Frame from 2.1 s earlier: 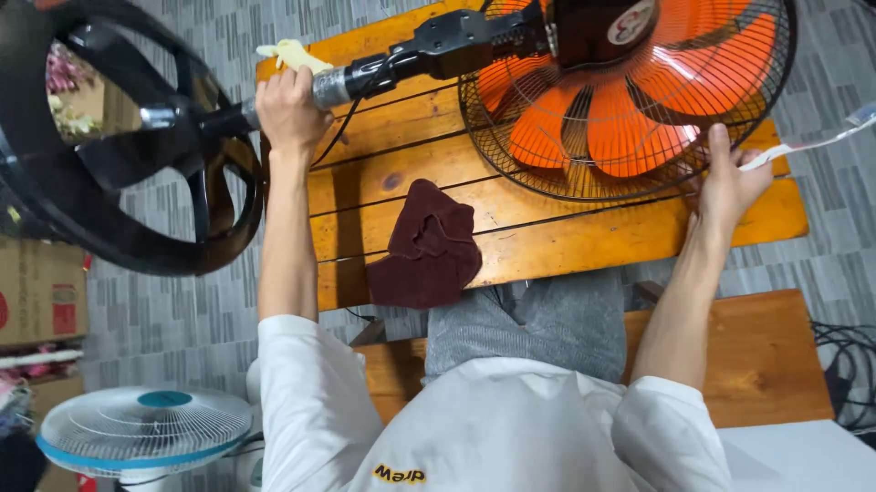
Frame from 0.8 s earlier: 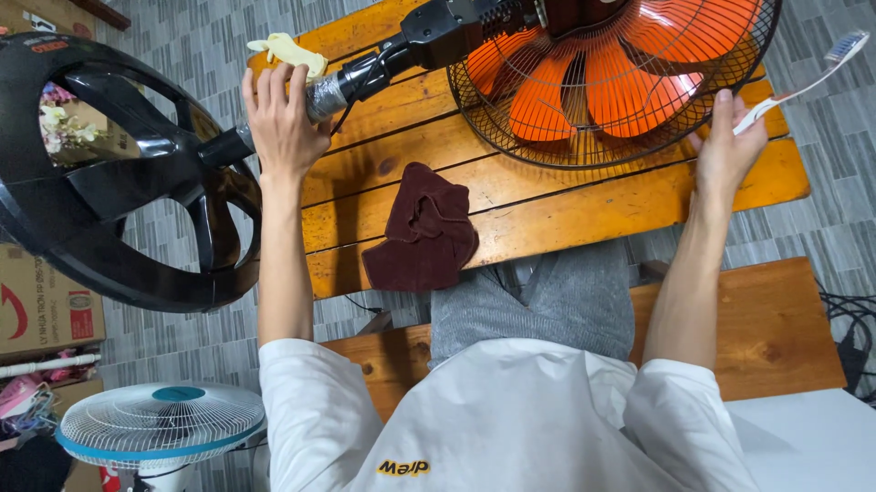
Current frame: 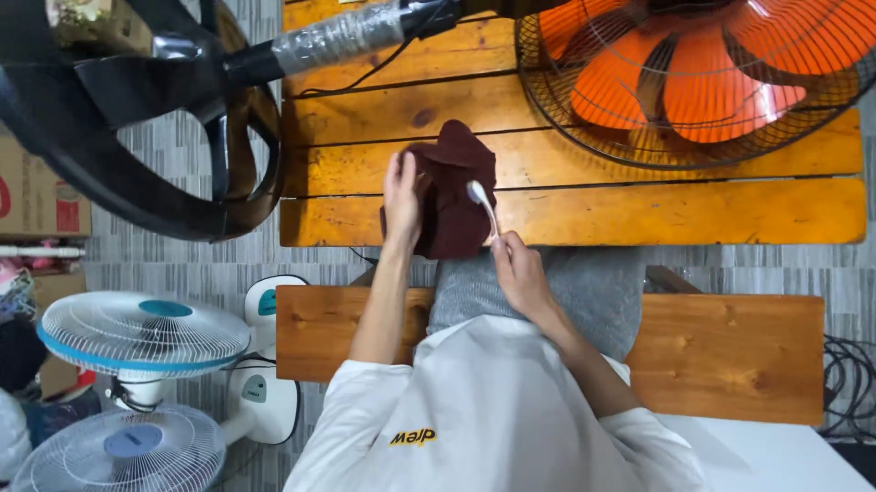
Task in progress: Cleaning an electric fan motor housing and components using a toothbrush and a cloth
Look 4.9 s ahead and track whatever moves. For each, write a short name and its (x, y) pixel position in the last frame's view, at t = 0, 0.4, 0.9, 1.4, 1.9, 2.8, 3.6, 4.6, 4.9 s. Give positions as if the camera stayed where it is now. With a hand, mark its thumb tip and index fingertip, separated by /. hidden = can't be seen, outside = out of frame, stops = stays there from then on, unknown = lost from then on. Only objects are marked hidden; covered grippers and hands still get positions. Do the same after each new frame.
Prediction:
black stand fan with orange blades: (486, 4) (486, 4) (486, 4) (486, 4) (486, 4) (486, 4) outside outside outside
white and pink toothbrush: (491, 219) (503, 165) (582, 106) (498, 165) (461, 195) (463, 188) (576, 50) (567, 48) (567, 31)
maroon cloth: (448, 191) (441, 184) (417, 152) (467, 178) (505, 176) (520, 177) (502, 192) stops
left hand: (418, 156)/(419, 150) (401, 129)/(399, 127) (341, 21)/(349, 27) (386, 156)/(390, 149) (452, 163)/(454, 153) (447, 143)/(455, 132) (537, 29)/outside (523, 4)/outside (520, 1)/outside
right hand: (497, 241)/(496, 250) (504, 187)/(486, 208) (504, 148)/(541, 165) (495, 185)/(494, 199) (463, 199)/(455, 214) (470, 186)/(463, 206) (559, 82)/(562, 92) (556, 76)/(552, 74) (549, 71)/(545, 71)

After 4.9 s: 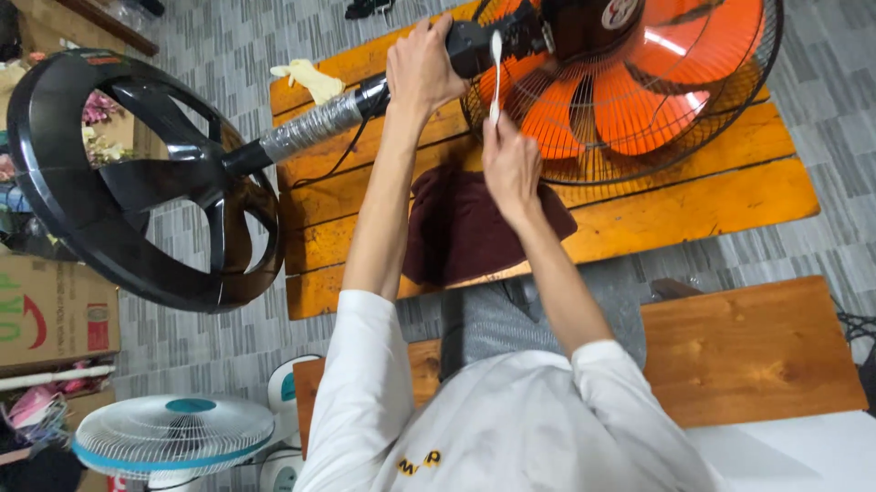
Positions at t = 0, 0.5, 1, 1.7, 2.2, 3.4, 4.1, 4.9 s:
white and pink toothbrush: (495, 96) (502, 90) (505, 87) (500, 112) (503, 96) (503, 109) (506, 87) (514, 85)
right hand: (488, 128)/(487, 129) (499, 125)/(498, 131) (505, 122)/(502, 133) (500, 129)/(497, 145) (502, 114)/(502, 119) (509, 120)/(510, 147) (506, 110)/(507, 132) (514, 111)/(514, 129)

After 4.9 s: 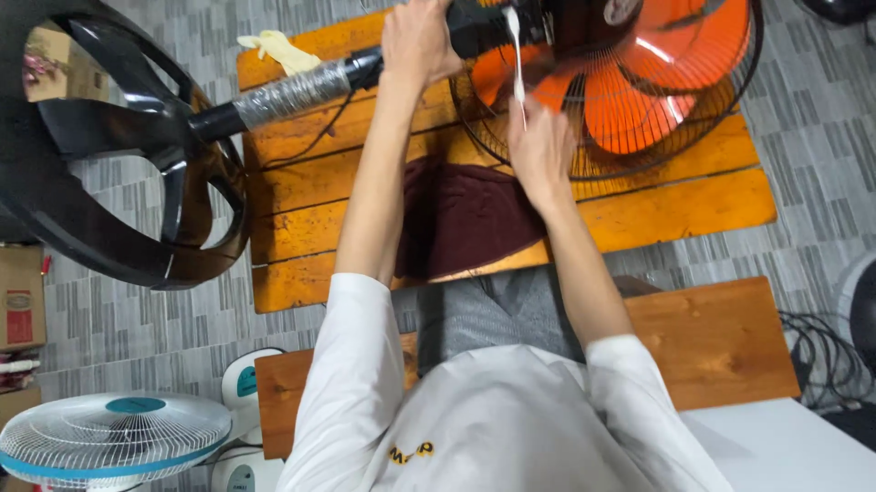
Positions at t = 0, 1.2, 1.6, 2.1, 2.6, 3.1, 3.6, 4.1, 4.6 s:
white and pink toothbrush: (519, 74) (499, 73) (501, 68) (501, 83) (498, 89) (478, 97) (473, 66) (467, 76) (465, 69)
left hand: (448, 59)/(449, 11) (454, 57)/(449, 4) (454, 57)/(443, 8) (453, 52)/(443, 8) (449, 54)/(443, 7) (454, 63)/outside (451, 61)/outside (449, 68)/(441, 2) (451, 57)/(453, 9)
right hand: (518, 101)/(515, 119) (485, 97)/(478, 110) (480, 88)/(475, 103) (482, 97)/(474, 117) (472, 106)/(468, 131) (453, 119)/(449, 135) (455, 97)/(442, 97) (455, 105)/(444, 109) (459, 94)/(447, 113)

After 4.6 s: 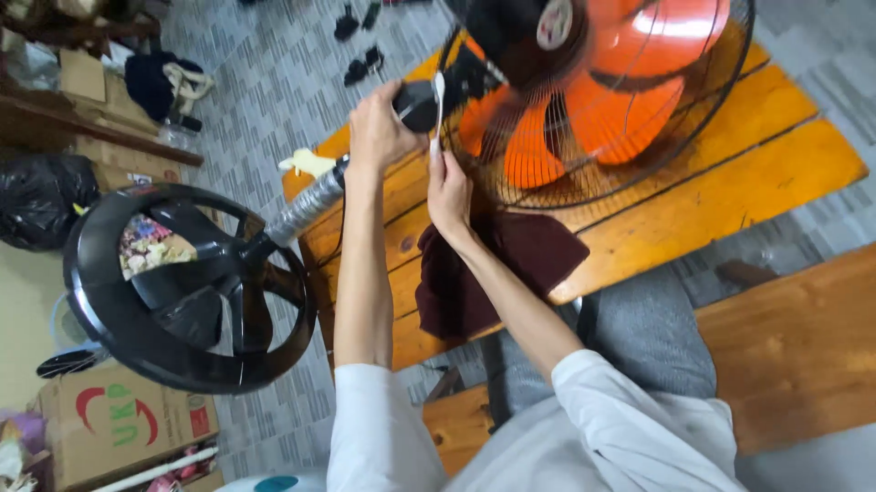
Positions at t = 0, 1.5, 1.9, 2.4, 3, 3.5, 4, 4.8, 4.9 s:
black stand fan with orange blades: (415, 105) (420, 99) (417, 93) (421, 99) (423, 94) (424, 95) (423, 89) (423, 85) (429, 95)
white and pink toothbrush: (438, 126) (451, 120) (446, 124) (450, 123) (462, 113) (455, 116) (455, 108) stops
left hand: (420, 123)/(408, 81) (420, 131)/(393, 69) (421, 129)/(396, 70) (423, 131)/(399, 73) (423, 130)/(399, 72) (422, 129)/(400, 75) stops
right hand: (439, 151)/(437, 170) (437, 146)/(430, 154) (433, 148)/(425, 160) (443, 135)/(429, 155) (456, 137)/(441, 151) (449, 137)/(437, 155) (450, 133)/(438, 148) stops

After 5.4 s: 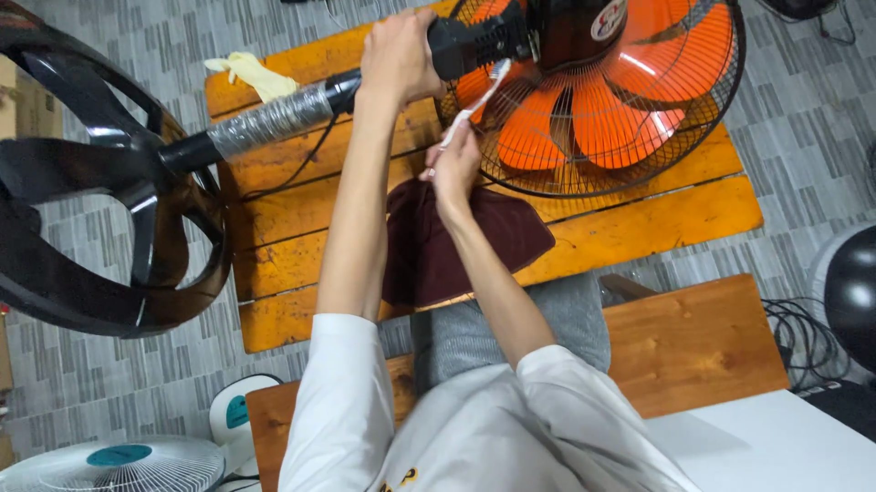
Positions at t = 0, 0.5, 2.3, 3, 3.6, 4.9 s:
black stand fan with orange blades: (449, 48) (449, 53) (419, 79) (422, 92) (422, 92) (444, 68)
white and pink toothbrush: (474, 109) (449, 114) (500, 245) (460, 262) (458, 262) (505, 117)
maroon cloth: (452, 242) (452, 242) (452, 242) (466, 235) (480, 233) (489, 242)
left hand: (435, 83)/(429, 39) (439, 95)/(431, 30) (424, 107)/(410, 58) (404, 239)/(405, 230) (429, 210)/(439, 207) (429, 94)/(453, 26)
right hand: (465, 126)/(442, 143) (454, 119)/(434, 132) (505, 254)/(497, 281) (466, 270)/(464, 293) (469, 268)/(474, 292) (505, 113)/(494, 131)

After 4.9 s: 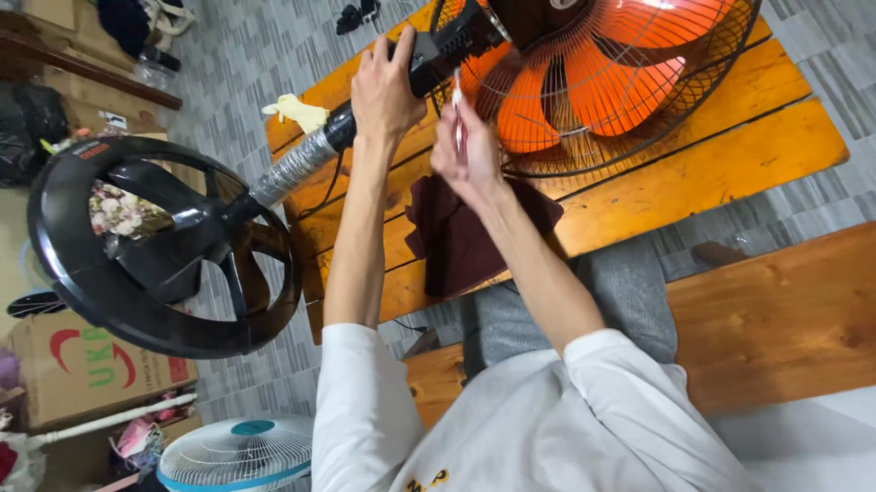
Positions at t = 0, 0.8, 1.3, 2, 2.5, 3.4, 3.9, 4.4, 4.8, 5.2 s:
white and pink toothbrush: (457, 104) (438, 97) (440, 87) (445, 95) (439, 103) (445, 86) (456, 81) (451, 82) (468, 73) (453, 105)
left hand: (404, 94)/(406, 27) (405, 72)/(404, 30) (423, 82)/(407, 28) (406, 84)/(400, 15) (400, 79)/(398, 11) (411, 84)/(404, 21) (406, 85)/(402, 14) (407, 87)/(402, 15) (397, 83)/(400, 27) (401, 83)/(400, 14)
right hand: (459, 100)/(446, 121) (426, 102)/(418, 129) (431, 85)/(416, 116) (439, 120)/(431, 116) (430, 128)/(428, 115) (446, 115)/(440, 136) (461, 113)/(457, 137) (455, 114)/(457, 144) (474, 95)/(474, 128) (449, 133)/(439, 167)

